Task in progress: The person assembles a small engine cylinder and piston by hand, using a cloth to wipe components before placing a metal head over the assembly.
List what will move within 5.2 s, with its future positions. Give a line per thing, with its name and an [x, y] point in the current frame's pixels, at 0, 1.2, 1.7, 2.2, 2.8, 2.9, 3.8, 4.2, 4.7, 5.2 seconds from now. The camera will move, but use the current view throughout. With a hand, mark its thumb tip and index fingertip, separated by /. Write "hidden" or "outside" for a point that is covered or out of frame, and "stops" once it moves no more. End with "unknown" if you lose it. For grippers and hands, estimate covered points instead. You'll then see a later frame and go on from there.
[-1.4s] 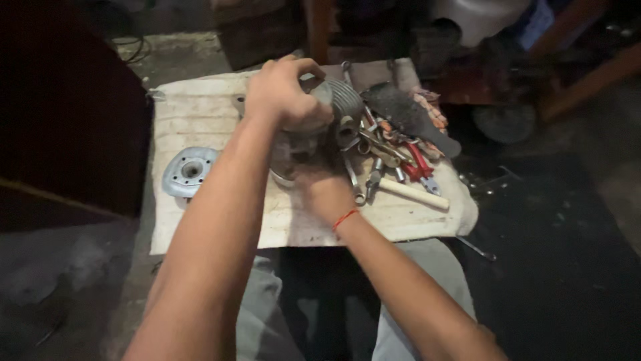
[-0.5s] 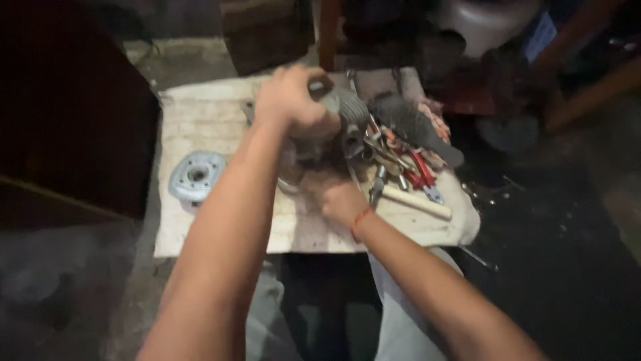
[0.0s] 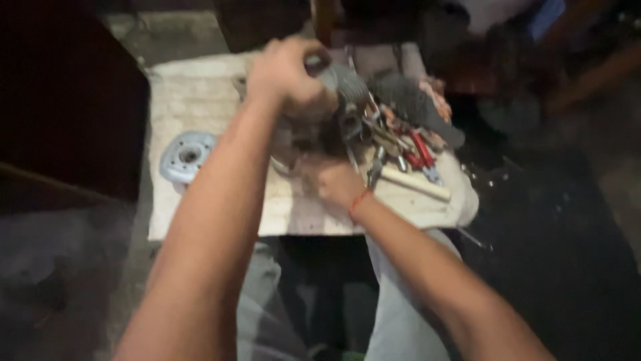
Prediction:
right hand: [315, 184]/[300, 166] [315, 177]/[305, 166] [314, 180]/[299, 165] [321, 163]/[315, 156] [321, 159]/[316, 152] [318, 183]/[305, 168] [299, 180]/[291, 168] [315, 181]/[303, 168] [319, 167]/[313, 158] [319, 168]/[309, 157]

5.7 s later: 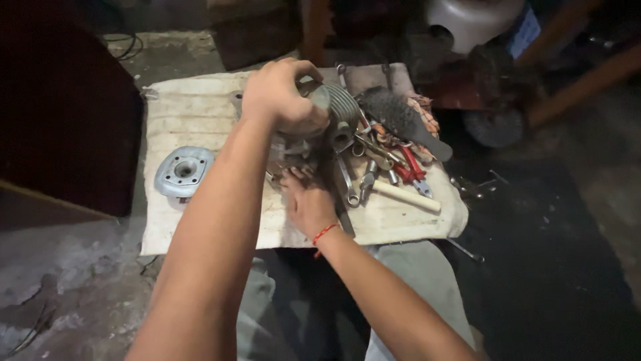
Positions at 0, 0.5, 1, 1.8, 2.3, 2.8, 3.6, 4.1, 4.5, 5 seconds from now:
right hand: [289, 187]/[283, 168] [307, 184]/[300, 169] [306, 182]/[301, 175] [309, 186]/[299, 171] [298, 191]/[293, 175] [302, 177]/[301, 171] [311, 192]/[299, 168] [291, 209]/[282, 167] [285, 204]/[266, 164] [289, 218]/[280, 169]

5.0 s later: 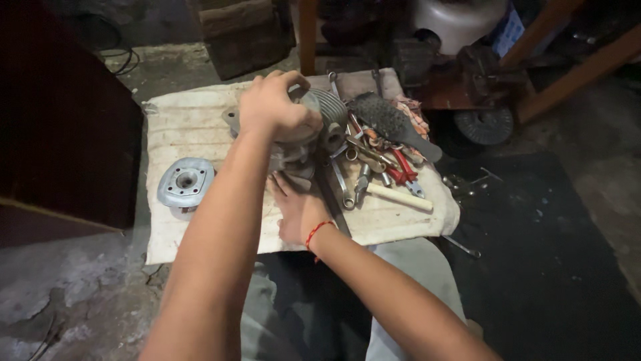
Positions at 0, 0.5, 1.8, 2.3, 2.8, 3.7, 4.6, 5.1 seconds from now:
left hand: [314, 125]/[304, 88] [313, 109]/[296, 79] [319, 136]/[302, 81] [318, 134]/[301, 81] [313, 133]/[298, 81] [312, 132]/[296, 79] [308, 135]/[293, 82] [310, 136]/[292, 85]
right hand: [284, 225]/[275, 178] [284, 210]/[269, 173] [275, 200]/[274, 173] [270, 204]/[276, 176] [276, 209]/[272, 176] [302, 211]/[294, 181] [262, 203]/[271, 174] [268, 216]/[265, 172]

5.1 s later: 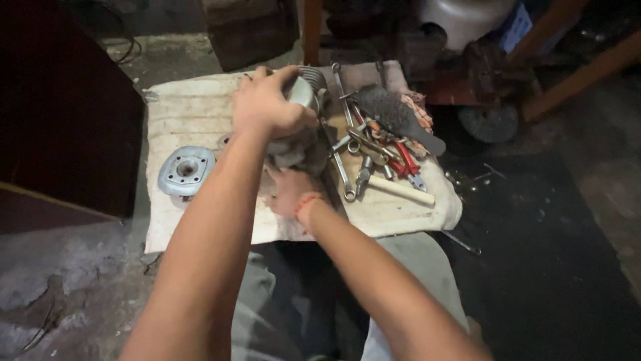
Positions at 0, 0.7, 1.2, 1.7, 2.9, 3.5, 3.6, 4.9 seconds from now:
right hand: [267, 203]/[265, 159] [269, 196]/[269, 159] [306, 181]/[293, 172] [314, 168]/[318, 164] [310, 167]/[309, 163] [311, 158]/[317, 157] [313, 165]/[316, 166] [335, 162]/[329, 156]

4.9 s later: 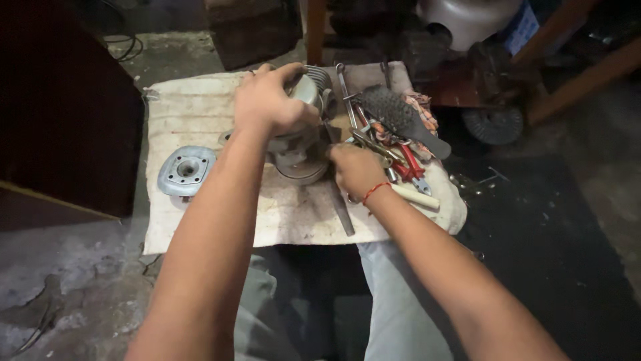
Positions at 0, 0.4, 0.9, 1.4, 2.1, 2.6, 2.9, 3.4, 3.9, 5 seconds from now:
small metal engine assembly with finned cylinder: [293, 124] [294, 123] [292, 123] [293, 123] [294, 125] [294, 124] [295, 124] [294, 121] [297, 123] [285, 110]
left hand: [313, 119]/[300, 65] [315, 119]/[299, 63] [314, 119]/[299, 63] [314, 119]/[301, 67] [314, 120]/[300, 68] [313, 120]/[301, 68] [314, 118]/[301, 65] [314, 115]/[299, 62] [315, 116]/[298, 59] [275, 57]/[249, 37]
right hand: [340, 164]/[334, 158] [315, 178]/[312, 169] [307, 164]/[313, 163] [320, 163]/[329, 162] [314, 189]/[301, 177] [292, 180]/[288, 166] [291, 189]/[287, 174] [303, 203]/[276, 176] [287, 193]/[272, 162] [256, 30]/[252, 52]

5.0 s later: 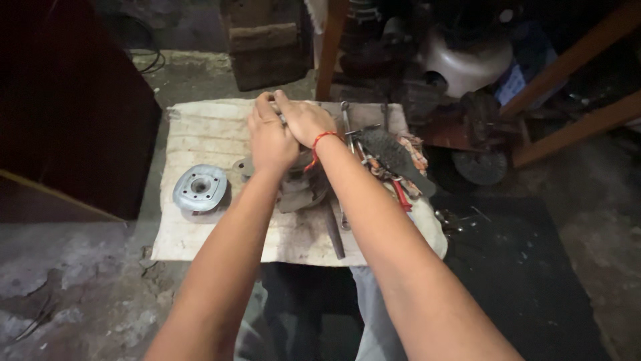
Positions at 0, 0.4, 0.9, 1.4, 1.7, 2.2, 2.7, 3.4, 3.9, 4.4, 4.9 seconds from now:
left hand: [291, 115]/[272, 98] [326, 242]/[302, 208] [312, 222]/[293, 191] [318, 210]/[287, 195] [313, 204]/[293, 186] [326, 224]/[294, 190] [329, 238]/[293, 193] [322, 214]/[293, 185] [326, 237]/[290, 193] [323, 242]/[288, 196] [316, 216]/[284, 178]
right hand: [278, 95]/[272, 106] [277, 113]/[282, 111] [279, 118]/[281, 117] [281, 122]/[282, 119] [282, 124]/[282, 122] [280, 125]/[281, 121] stops

